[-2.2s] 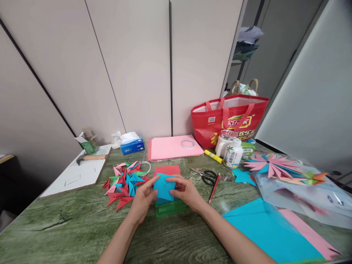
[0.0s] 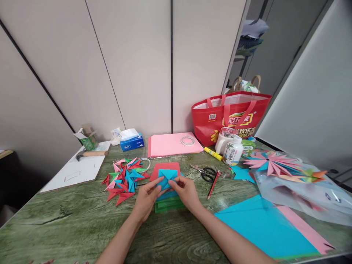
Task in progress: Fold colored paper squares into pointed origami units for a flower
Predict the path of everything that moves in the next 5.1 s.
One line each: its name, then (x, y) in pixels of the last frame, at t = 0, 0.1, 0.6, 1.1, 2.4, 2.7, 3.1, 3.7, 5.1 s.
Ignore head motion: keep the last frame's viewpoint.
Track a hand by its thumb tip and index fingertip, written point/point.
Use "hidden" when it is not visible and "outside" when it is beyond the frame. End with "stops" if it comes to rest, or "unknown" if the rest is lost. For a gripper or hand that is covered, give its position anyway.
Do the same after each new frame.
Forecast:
blue origami paper: (167, 179) (168, 179) (168, 180) (168, 179) (168, 179) (167, 178) (166, 178) (166, 185) (164, 195)
left hand: (163, 188)/(164, 178) (165, 189)/(164, 178) (165, 188)/(165, 178) (163, 186)/(165, 178) (164, 189)/(164, 180) (163, 187)/(163, 178) (162, 187)/(163, 178) (163, 185)/(165, 181) (166, 190)/(167, 196)
right hand: (169, 181)/(172, 188) (169, 181)/(172, 188) (169, 181)/(174, 185) (170, 180)/(174, 185) (169, 188)/(177, 180) (172, 183)/(175, 173) (174, 182)/(171, 176) (170, 184)/(170, 181) (167, 188)/(164, 183)

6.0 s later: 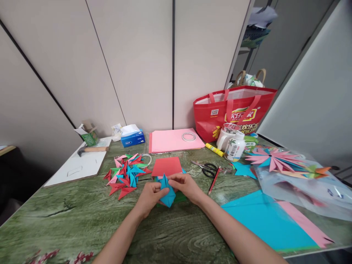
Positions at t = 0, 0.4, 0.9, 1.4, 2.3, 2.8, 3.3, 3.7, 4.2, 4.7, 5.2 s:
blue origami paper: (167, 192) (169, 196) (170, 197) (171, 198) (171, 195) (171, 196) (168, 191) (163, 182) (169, 180) (166, 187) (166, 186)
left hand: (172, 191)/(171, 196) (174, 194)/(171, 200) (175, 196)/(172, 202) (177, 197)/(173, 202) (176, 192)/(175, 195) (177, 194)/(175, 198) (172, 188)/(172, 192) (167, 183)/(167, 182) (169, 185)/(165, 187) (164, 184)/(163, 181) (164, 184)/(163, 181)
right hand: (169, 183)/(166, 182) (169, 181)/(169, 183) (170, 178)/(171, 184) (169, 178)/(172, 185) (170, 179)/(173, 188) (170, 181)/(171, 187) (168, 181)/(171, 190) (168, 181)/(168, 183) (170, 180)/(175, 170) (168, 183)/(168, 181) (168, 183)/(168, 180)

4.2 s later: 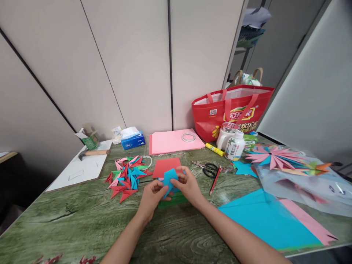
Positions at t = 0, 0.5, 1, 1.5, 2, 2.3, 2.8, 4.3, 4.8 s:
blue origami paper: (170, 181) (167, 189) (167, 188) (168, 188) (168, 190) (166, 182) (165, 178) (162, 182) (162, 187)
left hand: (170, 186)/(166, 188) (165, 185)/(164, 183) (165, 185)/(164, 183) (166, 186)/(164, 182) (167, 187)/(166, 189) (165, 186)/(163, 179) (164, 183)/(160, 178) (167, 185)/(165, 183) (165, 187)/(163, 184)
right hand: (171, 181)/(175, 171) (169, 185)/(169, 182) (169, 184)/(169, 182) (168, 185)/(166, 182) (168, 186)/(169, 189) (170, 184)/(171, 185) (170, 186)/(170, 180) (168, 184)/(168, 184) (167, 187)/(169, 188)

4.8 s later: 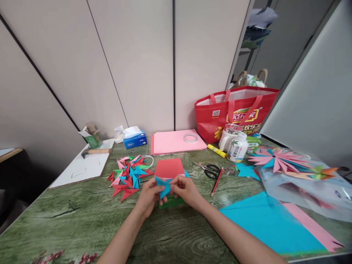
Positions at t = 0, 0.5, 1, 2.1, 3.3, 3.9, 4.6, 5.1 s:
blue origami paper: (164, 187) (165, 190) (164, 189) (166, 181) (170, 183) (170, 182) (170, 182) (174, 182)
left hand: (166, 187)/(165, 183) (165, 189)/(163, 187) (166, 188)/(165, 185) (166, 182)/(167, 181) (168, 183)/(167, 193) (170, 185)/(166, 195) (168, 183)/(165, 194) (174, 188)/(172, 193)
right hand: (168, 187)/(171, 188) (169, 186)/(172, 195) (168, 187)/(173, 197) (171, 180)/(172, 189) (170, 183)/(172, 185) (170, 183)/(172, 186) (170, 185)/(169, 183) (172, 181)/(176, 187)

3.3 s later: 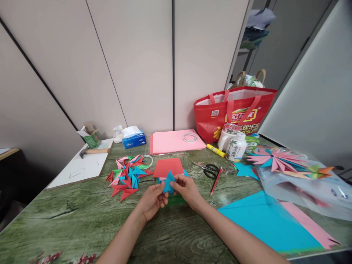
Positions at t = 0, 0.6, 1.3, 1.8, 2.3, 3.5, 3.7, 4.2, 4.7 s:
left hand: (167, 182)/(167, 193) (169, 184)/(165, 195) (167, 183)/(164, 193) (173, 188)/(171, 193) (169, 184)/(168, 188) (169, 184)/(167, 181) (169, 185)/(168, 184) (167, 184)/(161, 178) (167, 185)/(165, 182)
right hand: (170, 183)/(171, 185) (170, 183)/(172, 186) (169, 185)/(168, 183) (171, 181)/(176, 187) (170, 183)/(169, 178) (169, 186)/(169, 179) (169, 185)/(169, 181) (171, 182)/(170, 179) (170, 184)/(168, 181)

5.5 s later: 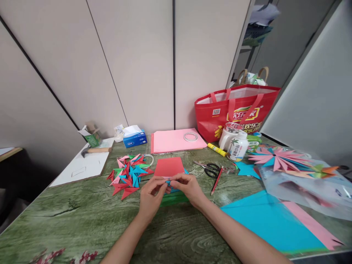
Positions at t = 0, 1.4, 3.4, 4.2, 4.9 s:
blue origami paper: (169, 184) (171, 181) (126, 165) stops
left hand: (167, 186)/(169, 184) (169, 184)/(170, 184) (131, 164)/(127, 159) (160, 179)/(166, 174) (163, 174)/(163, 170)

